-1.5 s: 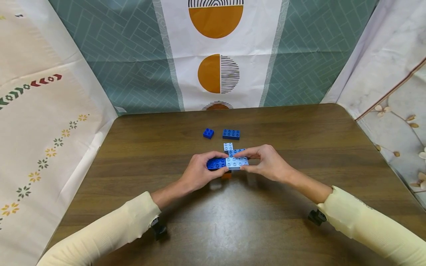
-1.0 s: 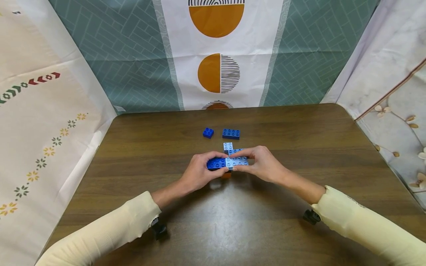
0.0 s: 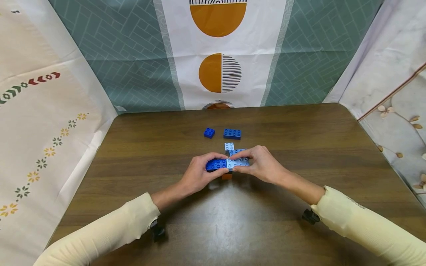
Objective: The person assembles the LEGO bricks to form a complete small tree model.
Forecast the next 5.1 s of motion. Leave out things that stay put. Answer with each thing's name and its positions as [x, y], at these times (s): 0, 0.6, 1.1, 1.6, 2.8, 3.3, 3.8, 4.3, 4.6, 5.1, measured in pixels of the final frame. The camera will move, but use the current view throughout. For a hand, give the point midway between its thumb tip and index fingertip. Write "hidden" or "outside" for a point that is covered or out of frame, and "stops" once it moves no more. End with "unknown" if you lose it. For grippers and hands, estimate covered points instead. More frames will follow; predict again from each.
left hand: [226, 165] [225, 164] [220, 165] [220, 165] [218, 153] [215, 134] [219, 129] [225, 129] [226, 130] [227, 133]

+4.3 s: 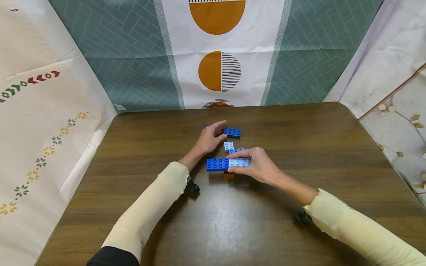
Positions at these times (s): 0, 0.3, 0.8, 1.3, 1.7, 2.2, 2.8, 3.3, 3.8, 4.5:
medium blue 2x4 brick: [232, 133] [232, 133] [233, 134] [230, 135] [226, 135] [225, 148] [223, 157] [222, 161] stops
left hand: [225, 128] [225, 129] [226, 132] [223, 133] [218, 134] [215, 147] [214, 158] [215, 161] stops

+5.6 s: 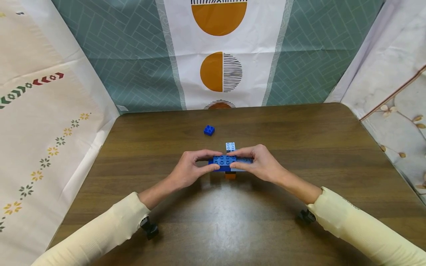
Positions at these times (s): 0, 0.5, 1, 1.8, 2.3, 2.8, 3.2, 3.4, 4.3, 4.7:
pale blue 2x2 brick: [230, 146] [230, 146] [230, 146] [230, 146] [230, 146] [231, 146] [229, 144] [230, 144] [242, 141] [247, 154]
right hand: [227, 161] [227, 161] [227, 162] [247, 138] [239, 142] [230, 143] [229, 142] [228, 142] [240, 140] [246, 153]

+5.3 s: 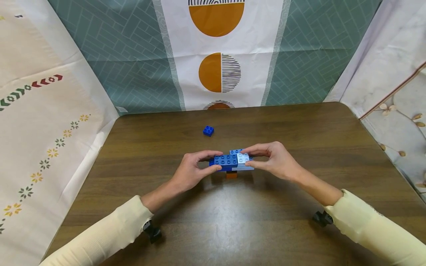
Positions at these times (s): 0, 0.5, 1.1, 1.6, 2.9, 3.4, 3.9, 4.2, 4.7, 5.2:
light blue 2x4 brick: [237, 151] [237, 151] [237, 151] [237, 151] [237, 151] [237, 151] [237, 151] [238, 150] [234, 147] [226, 142]
left hand: [220, 162] [220, 162] [220, 162] [220, 162] [221, 162] [218, 144] [232, 153] [233, 154] [229, 147] [219, 141]

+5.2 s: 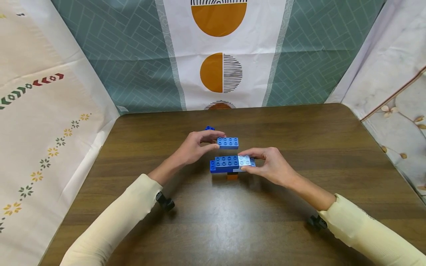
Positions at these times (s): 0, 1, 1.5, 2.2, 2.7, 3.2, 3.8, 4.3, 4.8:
light blue 2x4 brick: [228, 143] [231, 156] stops
left hand: [220, 141] [222, 155] [224, 158] stops

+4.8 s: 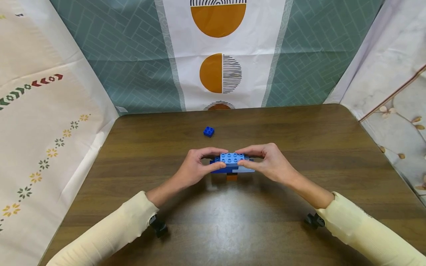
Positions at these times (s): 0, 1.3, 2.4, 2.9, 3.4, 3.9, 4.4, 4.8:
dark blue 2x2 brick: [208, 132] [208, 132] [210, 133] [219, 137] [228, 148] [232, 154] stops
left hand: [225, 159] [205, 128] [208, 131] [215, 135] [225, 145] [228, 152] stops

